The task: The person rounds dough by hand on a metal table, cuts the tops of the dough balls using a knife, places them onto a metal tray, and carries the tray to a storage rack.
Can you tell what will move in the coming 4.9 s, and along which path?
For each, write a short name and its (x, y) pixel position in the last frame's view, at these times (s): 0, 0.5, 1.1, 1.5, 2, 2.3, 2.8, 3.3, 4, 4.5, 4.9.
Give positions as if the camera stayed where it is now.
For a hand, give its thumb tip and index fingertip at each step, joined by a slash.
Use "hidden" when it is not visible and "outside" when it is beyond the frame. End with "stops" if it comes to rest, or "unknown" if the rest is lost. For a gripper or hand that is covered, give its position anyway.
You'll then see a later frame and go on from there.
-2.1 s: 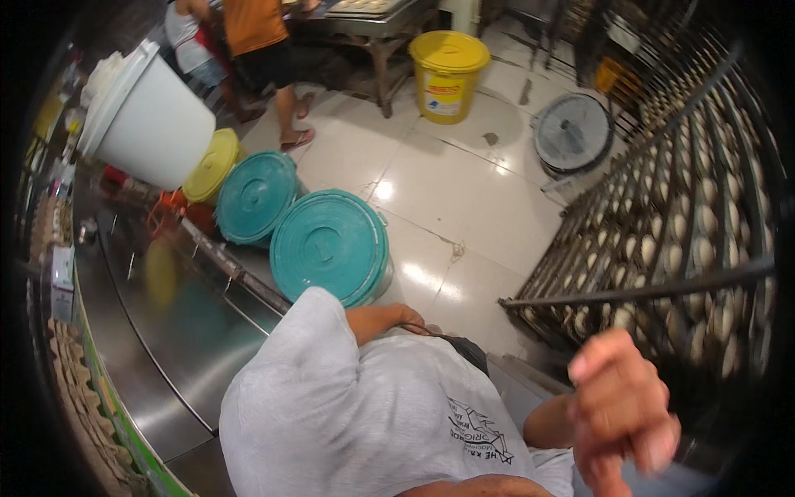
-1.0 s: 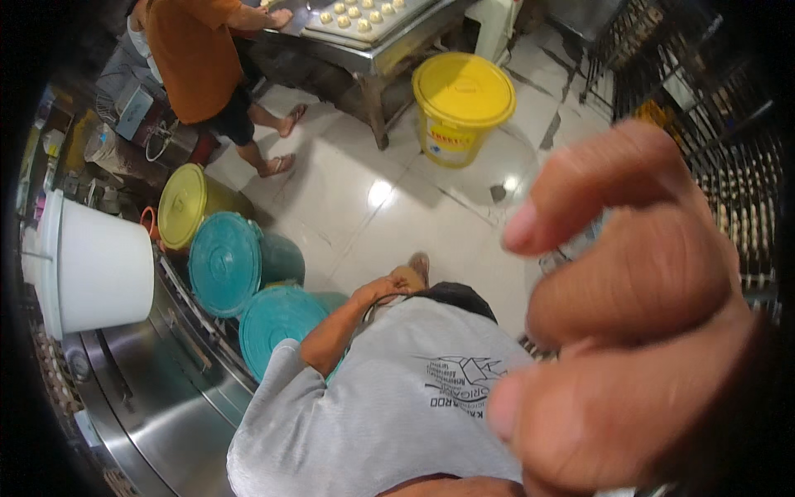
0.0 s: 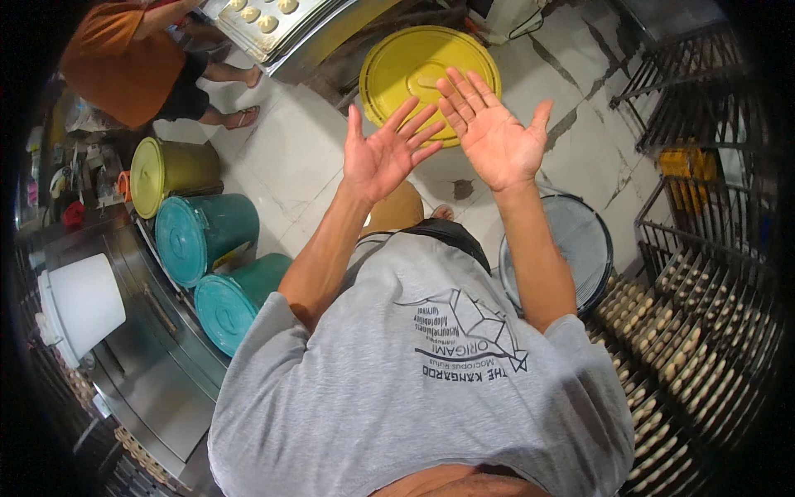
left hand: (351, 104)/(421, 98) (495, 25)/(534, 42) (586, 80)/(573, 86) (546, 36)/(526, 32) outside outside outside outside outside outside outside
right hand: (554, 99)/(466, 71) (508, 58)/(512, 34) (587, 95)/(586, 89) outside outside outside outside outside outside outside outside

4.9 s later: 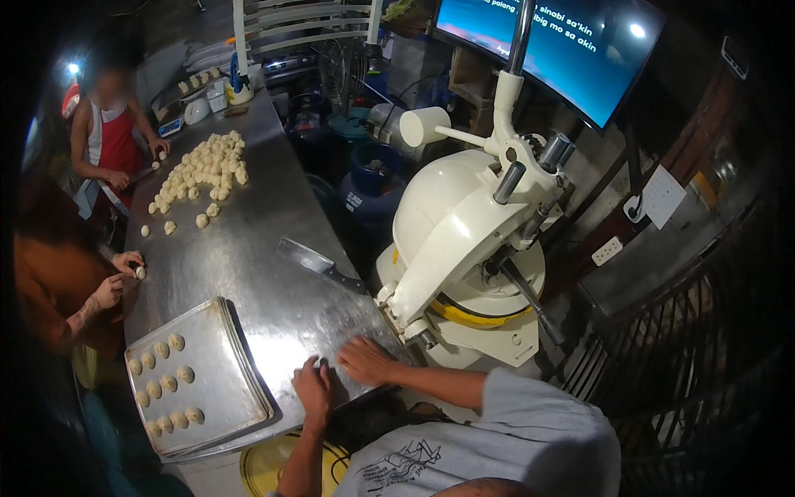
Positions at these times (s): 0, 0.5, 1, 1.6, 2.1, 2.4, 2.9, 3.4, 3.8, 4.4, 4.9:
dough ball: (350, 360) (327, 341) (320, 334) (325, 337) (333, 346) (355, 365) (330, 340) (323, 331) (353, 343) (351, 344) (362, 356)
dough ball: (316, 367) (310, 369) (306, 351) (312, 348) (306, 362) (310, 383) (316, 359) (309, 352) (300, 366) (296, 364) (304, 378)
left hand: (321, 369)/(315, 359) (318, 363)/(314, 355) (315, 355)/(310, 346) (320, 357)/(310, 341) (313, 368)/(305, 351) (318, 383)/(306, 373) (325, 362)/(318, 347) (323, 356)/(310, 338) (314, 371)/(305, 354) (309, 368)/(303, 354) (314, 381)/(308, 368)
right hand: (347, 364)/(343, 361) (325, 350)/(321, 345) (322, 338)/(317, 334) (325, 344)/(322, 340) (332, 352)/(327, 348) (354, 372)/(352, 370) (330, 342)/(327, 340) (327, 335)/(321, 331) (357, 346)/(353, 344) (356, 347)/(351, 345) (363, 357)/(359, 355)

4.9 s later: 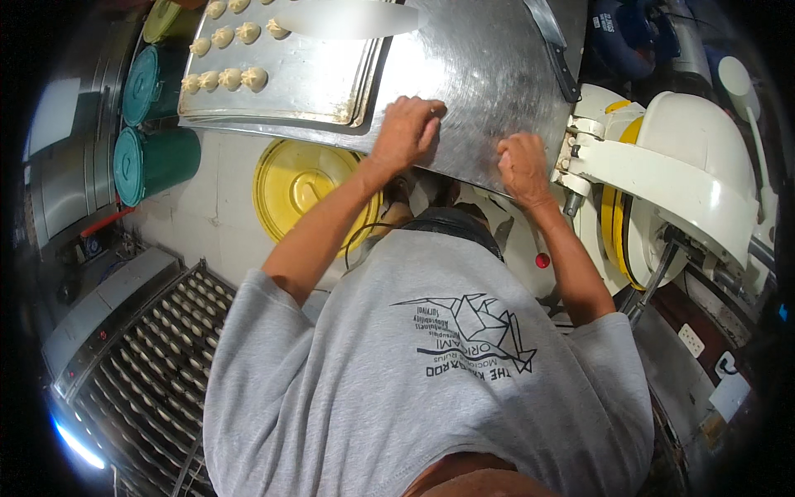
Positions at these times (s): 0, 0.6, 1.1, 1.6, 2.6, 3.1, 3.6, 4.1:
black-handled knife: (553, 37) (553, 37) (553, 37) (553, 37) (458, 127) (442, 110) (463, 143) (454, 129)
dough ball: (507, 149) (506, 147) (503, 148) (499, 114) (496, 133) stops
dough ball: (430, 114) (434, 114) (437, 118) (444, 96) (440, 119) stops
left hand: (433, 124)/(440, 107) (438, 122)/(444, 102) (445, 131)/(450, 116) (448, 106)/(457, 89) (442, 128)/(430, 107) (441, 125)/(433, 105) stops
right hand: (504, 151)/(502, 144) (501, 142)/(499, 133) (502, 149)/(500, 144) (495, 119)/(494, 111) (479, 181)/(494, 173) (465, 160)/(481, 152) (486, 195)/(499, 191) (477, 178)/(493, 175)

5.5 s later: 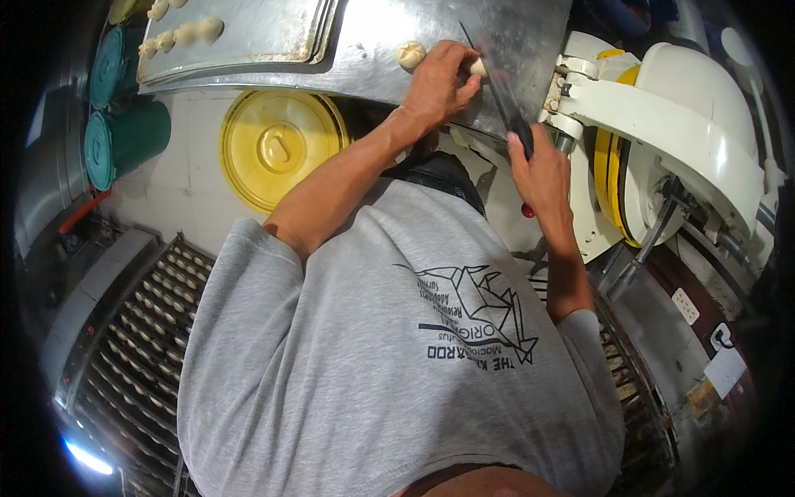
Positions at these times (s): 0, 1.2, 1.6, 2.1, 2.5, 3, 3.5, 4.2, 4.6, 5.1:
black-handled knife: (499, 89) (518, 101) (503, 96) (508, 32) (504, 38) (504, 38) (508, 45) outside outside outside
dough ball: (477, 68) (483, 71) (480, 75) (474, 72) (257, 24) (259, 17) (242, 21) stops
dough ball: (411, 56) (411, 56) (411, 56) (411, 56) (410, 54) (291, 17) (284, 19) stops
left hand: (477, 77)/(475, 53) (479, 88)/(479, 52) (481, 88)/(477, 61) (473, 85)/(475, 44) (269, 26)/(246, 5) (268, 22)/outside (326, 31)/(316, 2) unknown
right hand: (512, 135)/(524, 137) (517, 162)/(528, 160) (504, 146)/(515, 144) (509, 85)/(525, 61) (421, 68)/(424, 31) (292, 28)/(300, 2) (516, 103)/(541, 82) outside outside outside

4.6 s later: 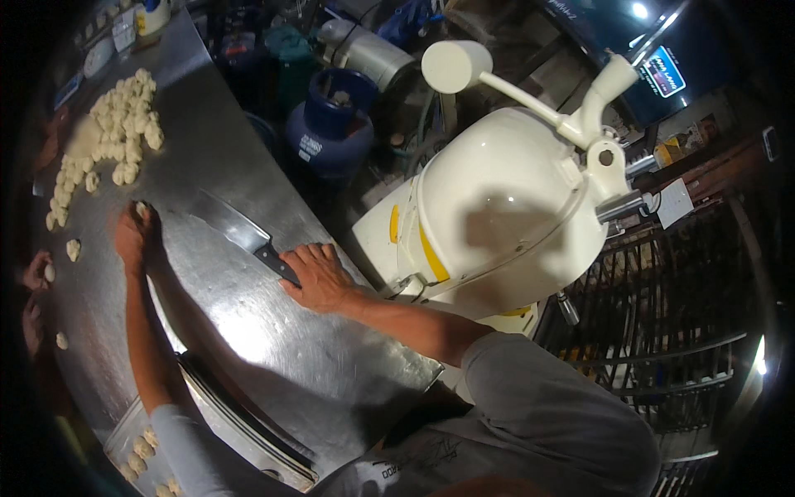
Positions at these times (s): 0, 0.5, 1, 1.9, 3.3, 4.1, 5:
black-handled knife: (252, 239) (264, 251) stops
dough ball: (132, 216) (256, 352) (318, 433) (322, 392) (313, 408) (319, 391) (319, 416)
dough ball: (143, 210) (269, 342) (376, 357) (348, 359) (375, 366) (345, 352) (393, 371)
left hand: (144, 210)/(132, 202) (277, 337)/(251, 329) (324, 425)/(316, 418) (328, 394)/(318, 384) (320, 406)/(308, 396) (327, 389)/(319, 382) (330, 417)/(314, 403)
right hand: (284, 285)/(284, 255) (289, 318)/(291, 278) (369, 365)/(363, 361) (345, 366)/(342, 360) (371, 371)/(368, 365) (342, 352)/(334, 350) (386, 366)/(381, 365)

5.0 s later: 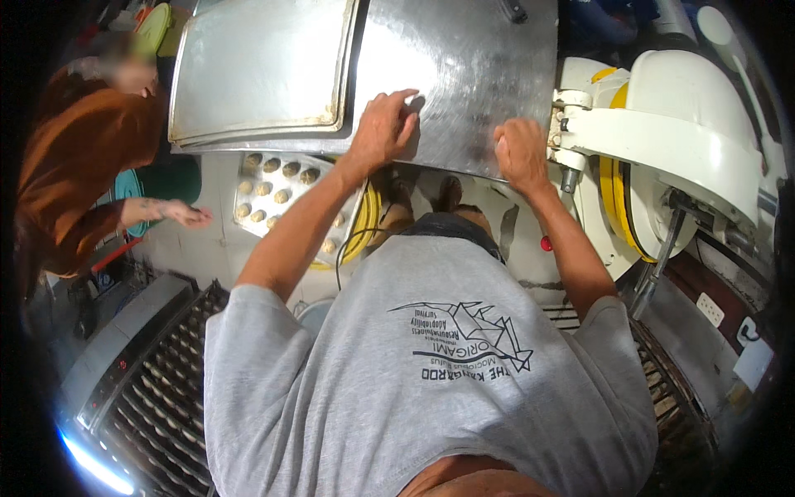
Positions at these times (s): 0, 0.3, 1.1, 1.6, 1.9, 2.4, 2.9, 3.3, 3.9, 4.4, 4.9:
black-handled knife: (512, 7) (512, 7) (512, 7) (512, 7) (512, 7) (512, 7) (512, 7) (512, 7) outside (476, 67) (438, 127)
dough ball: (407, 103) (452, 77) (420, 107) (441, 93) (410, 99) (406, 107) (425, 102) (432, 85) (413, 109) stops
dough ball: (503, 139) (481, 80) (485, 124) (484, 96) (496, 122) (501, 132) (473, 123) (462, 86) (493, 107) stops
left hand: (413, 116)/(419, 90) (450, 87)/(457, 69) (424, 106)/(429, 95) (443, 101)/(446, 94) (418, 107)/(422, 96) (413, 113)/(420, 103) (427, 110)/(430, 96) (436, 98)/(439, 85) (427, 120)/(421, 75) (418, 116)/(400, 95) (419, 114)/(406, 95)
right hand: (500, 135)/(498, 130) (481, 87)/(480, 81) (485, 119)/(484, 112) (476, 101)/(478, 97) (496, 125)/(496, 120) (495, 132)/(495, 127) (468, 117)/(469, 111) (460, 86)/(462, 84) (499, 17)/(518, 0) (490, 106)/(503, 108) (471, 178)/(485, 176)

